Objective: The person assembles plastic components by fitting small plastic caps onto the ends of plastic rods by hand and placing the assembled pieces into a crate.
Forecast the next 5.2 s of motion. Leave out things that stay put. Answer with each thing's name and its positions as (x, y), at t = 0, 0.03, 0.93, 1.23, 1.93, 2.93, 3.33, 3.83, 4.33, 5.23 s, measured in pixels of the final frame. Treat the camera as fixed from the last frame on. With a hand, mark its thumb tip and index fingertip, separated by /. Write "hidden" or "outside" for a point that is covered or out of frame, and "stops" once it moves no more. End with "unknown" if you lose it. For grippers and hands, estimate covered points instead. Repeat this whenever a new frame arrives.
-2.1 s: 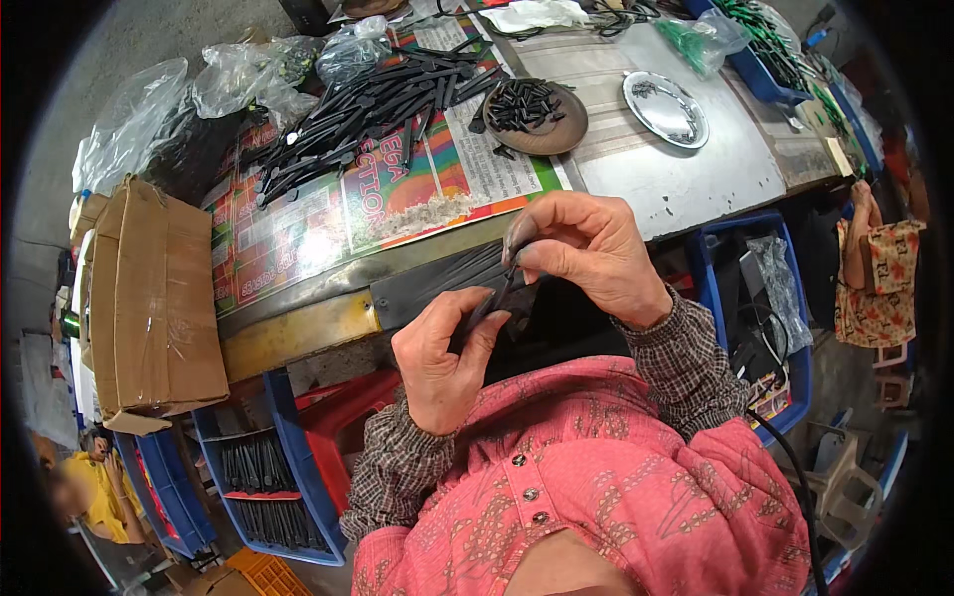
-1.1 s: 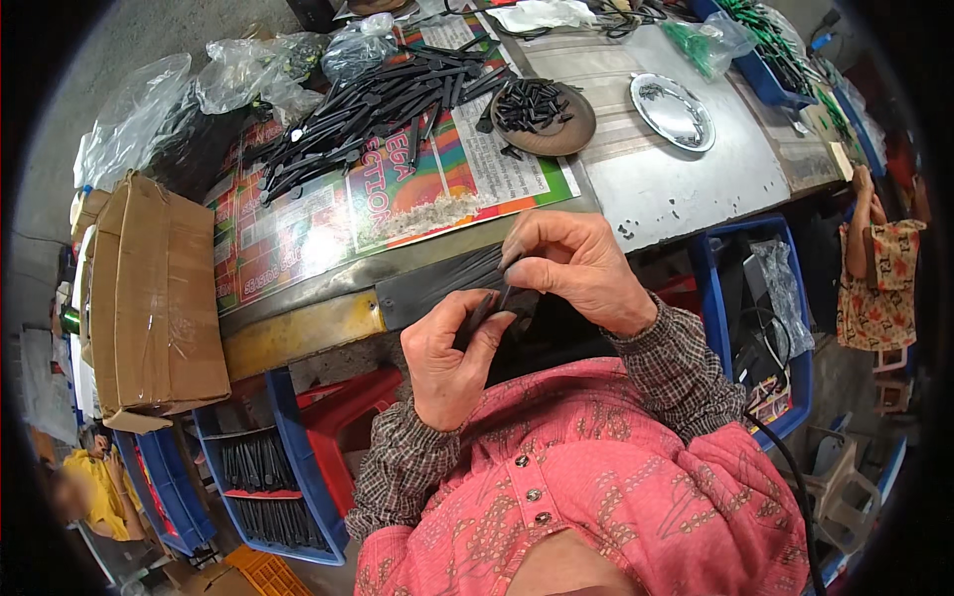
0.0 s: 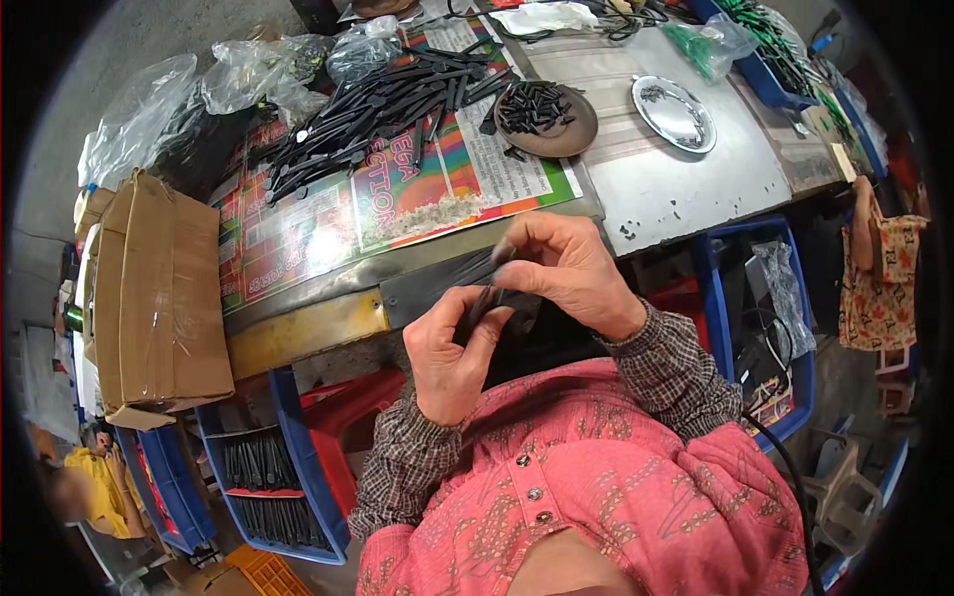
black plastic rods (small bunch): (480, 307) (481, 305) (484, 302) (483, 302) (483, 302) (479, 302) (470, 282) (371, 269) (307, 220) (302, 187)
left hand: (500, 310)/(491, 301) (501, 312)/(491, 302) (503, 310)/(493, 301) (502, 307)/(490, 298) (498, 305)/(487, 299) (494, 303)/(475, 301) (476, 297)/(462, 283) (394, 272)/(407, 260) (318, 221)/(324, 213) (293, 186)/(292, 170)
right hand: (500, 275)/(501, 265) (501, 273)/(502, 263) (501, 268)/(511, 264) (497, 273)/(500, 262) (492, 267)/(505, 265) (485, 265)/(499, 264) (491, 257)/(495, 248) (562, 189)/(565, 182) (574, 174)/(577, 167) (597, 129)/(597, 122)

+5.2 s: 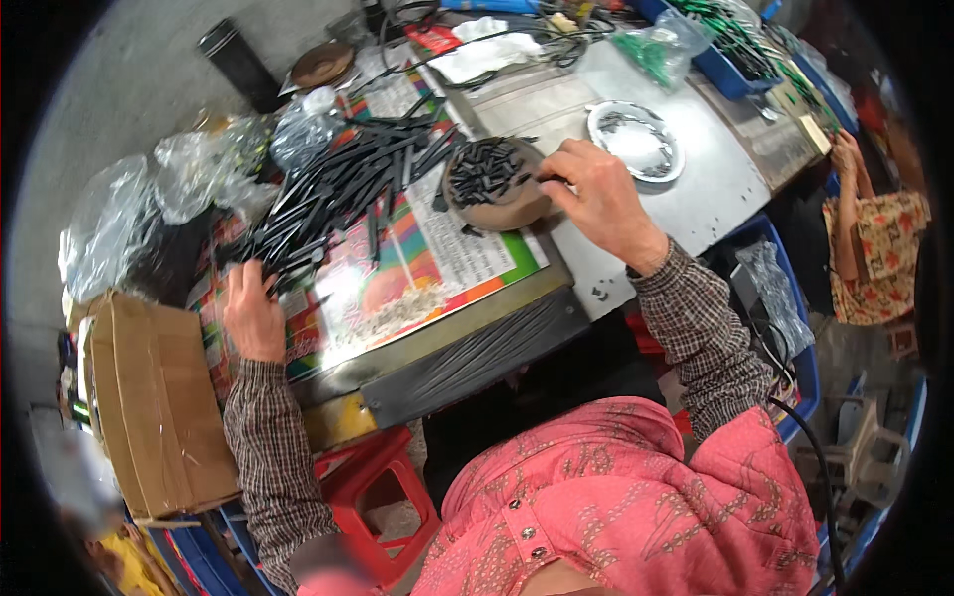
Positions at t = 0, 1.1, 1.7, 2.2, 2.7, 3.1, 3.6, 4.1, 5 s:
black plastic rods (small bunch): (270, 286) (277, 313) (305, 343) (455, 369) (477, 398) stops
small thin metal pin: hidden hidden (650, 157) (582, 254) (518, 364) (511, 369) stops
left hand: (261, 286)/(257, 272) (298, 299)/(300, 290) (329, 335)/(328, 323) (480, 380)/(464, 369) (500, 408)/(484, 398) (497, 409)/(483, 397) (495, 409)/(480, 396) stops
right hand: (554, 182)/(552, 174) (651, 157)/(650, 157) (662, 160)/(663, 153) (599, 256)/(593, 247) (533, 364)/(518, 363) (533, 366)/(517, 362) (532, 363)/(514, 356) (531, 356)/(521, 356) (528, 353)/(519, 346)

